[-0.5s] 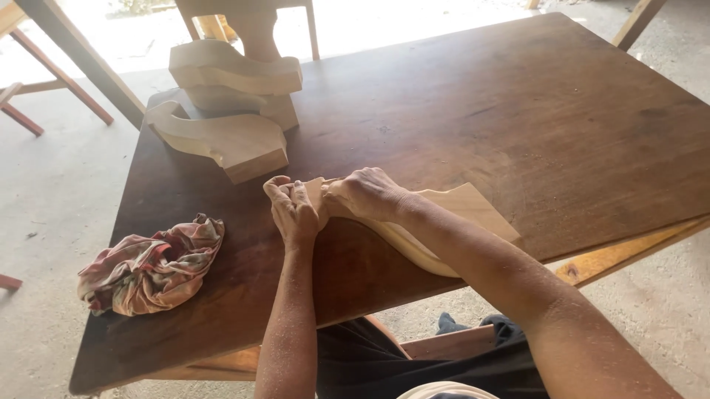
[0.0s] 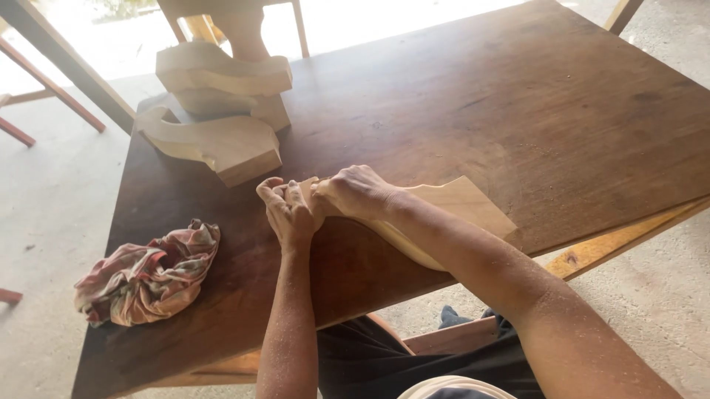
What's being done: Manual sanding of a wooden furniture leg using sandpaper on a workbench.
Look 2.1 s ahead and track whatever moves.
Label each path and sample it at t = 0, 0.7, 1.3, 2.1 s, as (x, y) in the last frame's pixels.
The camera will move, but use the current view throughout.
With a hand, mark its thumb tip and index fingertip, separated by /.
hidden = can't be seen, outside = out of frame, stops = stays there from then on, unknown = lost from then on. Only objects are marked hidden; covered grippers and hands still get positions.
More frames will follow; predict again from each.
small piece of sandpaper: (323, 198) (395, 196) (417, 206) (369, 192)
right hand: (325, 195)/(319, 195) (397, 209)/(385, 204) (416, 217)/(406, 210) (362, 201)/(363, 202)

